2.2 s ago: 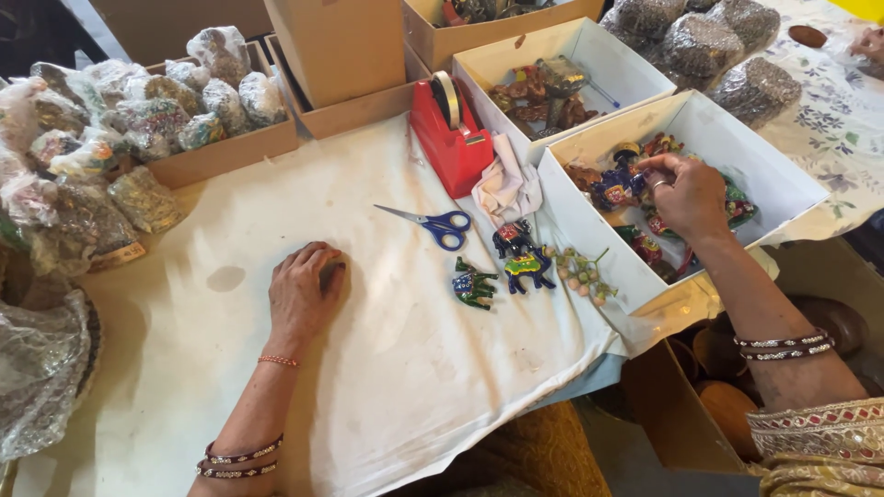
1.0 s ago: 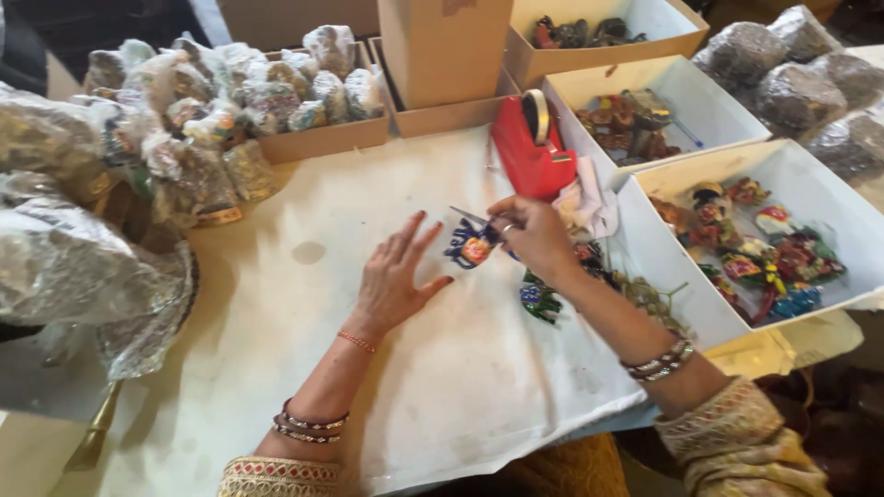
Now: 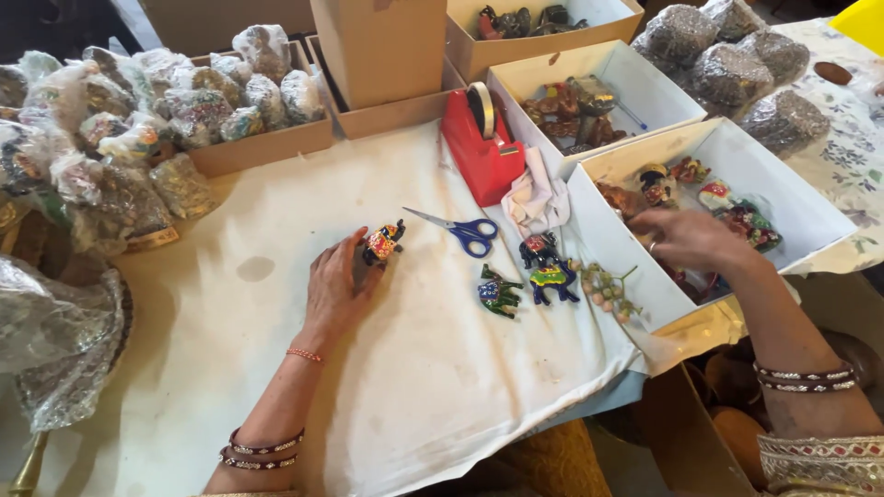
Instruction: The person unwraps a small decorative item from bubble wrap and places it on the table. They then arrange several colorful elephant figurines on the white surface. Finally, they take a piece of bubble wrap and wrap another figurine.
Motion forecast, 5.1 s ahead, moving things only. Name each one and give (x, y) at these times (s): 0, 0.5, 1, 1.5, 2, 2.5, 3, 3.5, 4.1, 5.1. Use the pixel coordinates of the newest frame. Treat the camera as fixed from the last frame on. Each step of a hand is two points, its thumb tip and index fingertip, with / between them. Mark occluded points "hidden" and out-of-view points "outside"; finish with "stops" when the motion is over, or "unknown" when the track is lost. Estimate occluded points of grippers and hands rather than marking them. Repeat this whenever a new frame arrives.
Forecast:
green elephant figurine: hidden hidden (672, 195) (528, 213) (437, 179) (443, 185) (438, 179) (427, 176) stops
right hand: (647, 240)/(637, 222) (654, 266)/(628, 235) (708, 175)/(675, 175) (520, 226)/(518, 203) (437, 188)/(444, 156) (449, 188)/(450, 167) (443, 190)/(435, 168) (438, 187)/(427, 156) (645, 241)/(636, 216) (675, 285)/(648, 271)

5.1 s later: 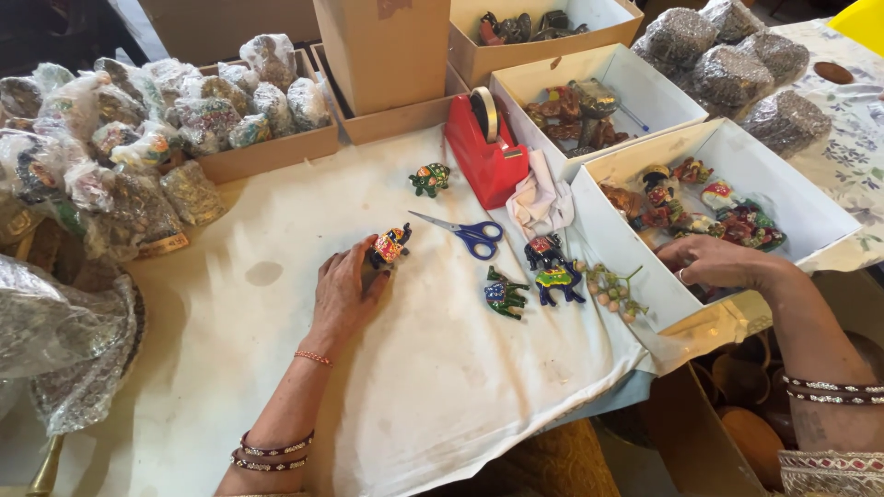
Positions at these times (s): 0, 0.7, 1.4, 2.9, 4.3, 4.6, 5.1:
brown elephant figurine: hidden (685, 212) (533, 161) (380, 189) stops
right hand: (679, 286)/(651, 272) (713, 209)/(709, 201) (549, 160)/(547, 136) (549, 195)/(551, 172) (693, 292)/(680, 248) (665, 282)/(660, 258) (678, 230)/(678, 219)

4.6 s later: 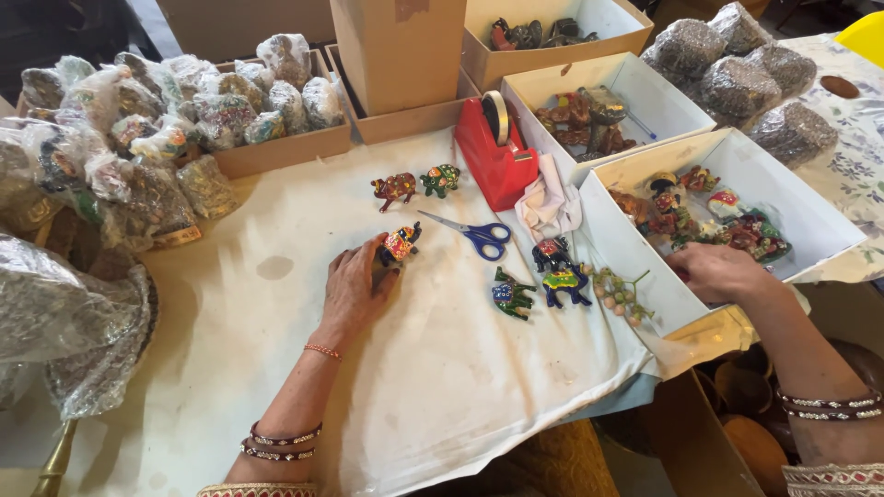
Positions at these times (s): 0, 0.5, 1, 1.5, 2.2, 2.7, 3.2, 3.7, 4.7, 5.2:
maroon elephant figurine with yellow saddle: hidden hidden hidden (710, 213) (491, 207) (447, 248) (453, 243) (453, 243) (454, 208) (453, 210)
blue-handled scissors: (472, 233) (472, 233) (472, 233) (472, 233) (472, 233) (472, 233) (472, 235) (502, 215) (510, 220) (510, 220)
left hand: (394, 275)/(384, 234) (394, 275)/(384, 234) (394, 273)/(384, 234) (394, 273)/(384, 234) (395, 275)/(370, 222) (396, 276)/(374, 225) (397, 276)/(380, 230) stops
right hand: (672, 289)/(667, 266) (686, 238)/(686, 227) (705, 230)/(712, 220) (699, 212)/(715, 202) (493, 225)/(495, 197) (451, 266)/(442, 231) (482, 243)/(477, 226) (504, 224)/(508, 202) (475, 217)/(457, 195) (497, 212)/(494, 195)

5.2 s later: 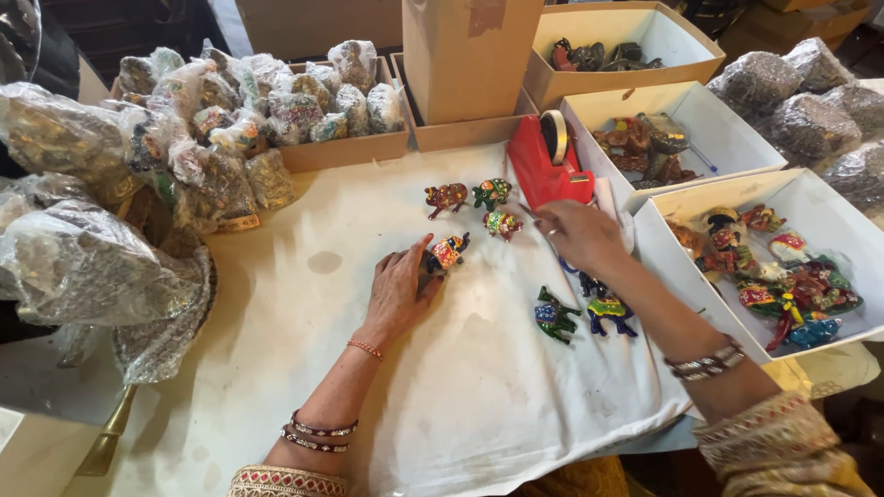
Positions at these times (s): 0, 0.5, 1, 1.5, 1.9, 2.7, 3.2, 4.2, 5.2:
small green elephant figurine with red saddle: (757, 294) (750, 291) (744, 289) (738, 286) (730, 284) (566, 239) (539, 252) (546, 258) (546, 258)
right hand: (544, 228)/(541, 211) (716, 295)/(721, 275) (729, 290)/(728, 280) (719, 308)/(736, 269) (736, 299)/(743, 275) (578, 248)/(579, 241) (550, 256)/(547, 246) (732, 349)/(720, 337) (769, 304)/(764, 282)

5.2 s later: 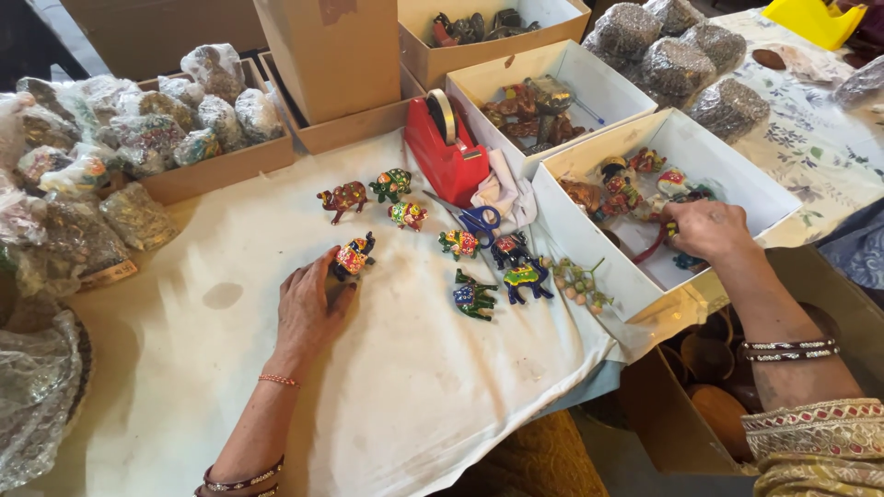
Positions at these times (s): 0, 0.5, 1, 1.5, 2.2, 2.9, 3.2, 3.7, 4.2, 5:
long green peacock figurine: (668, 228) (707, 196) (706, 178) (495, 228) (392, 241) stops
long red peacock figurine: (652, 246) (652, 246) (652, 246) (652, 246) (652, 246) (652, 246) (652, 246) (652, 246) (633, 236) (662, 180)
right hand: (671, 241)/(664, 222) (717, 178)/(730, 170) (759, 170)/(754, 154) (544, 208)/(537, 182) (429, 231)/(423, 212) (599, 218)/(599, 218) (620, 280)/(611, 273) (647, 199)/(642, 192) (639, 245)/(628, 239) (683, 179)/(681, 162)

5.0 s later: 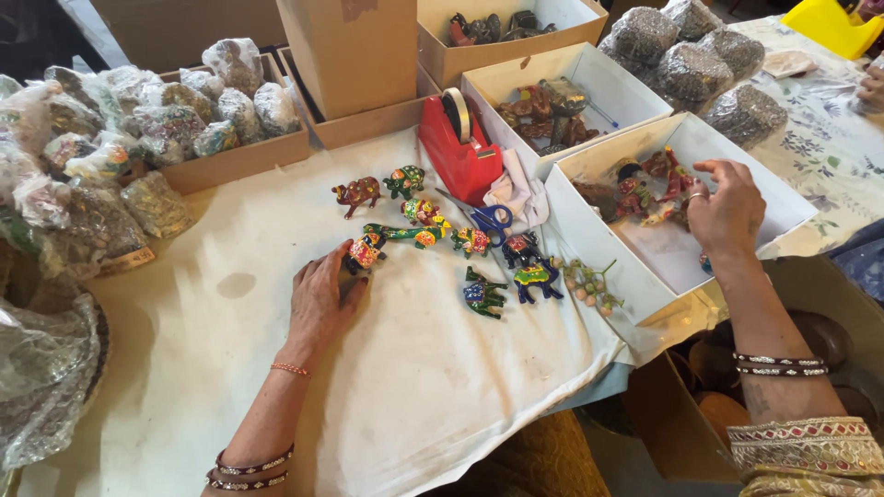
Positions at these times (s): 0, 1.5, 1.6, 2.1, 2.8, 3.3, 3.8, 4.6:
long red peacock figurine: (680, 185) (649, 181) (649, 181) hidden hidden hidden hidden hidden
left hand: (363, 282)/(348, 241) (354, 273)/(340, 246) (343, 269)/(332, 243) (335, 270)/(321, 245) (335, 268)/(320, 241) (369, 335)/(328, 293) outside outside
right hand: (698, 186)/(697, 169) (404, 240)/(398, 234) (388, 260)/(386, 258) (364, 328)/(363, 320) (362, 354)/(357, 344) (366, 321)/(363, 316) (366, 306)/(366, 301) (371, 296)/(369, 291)

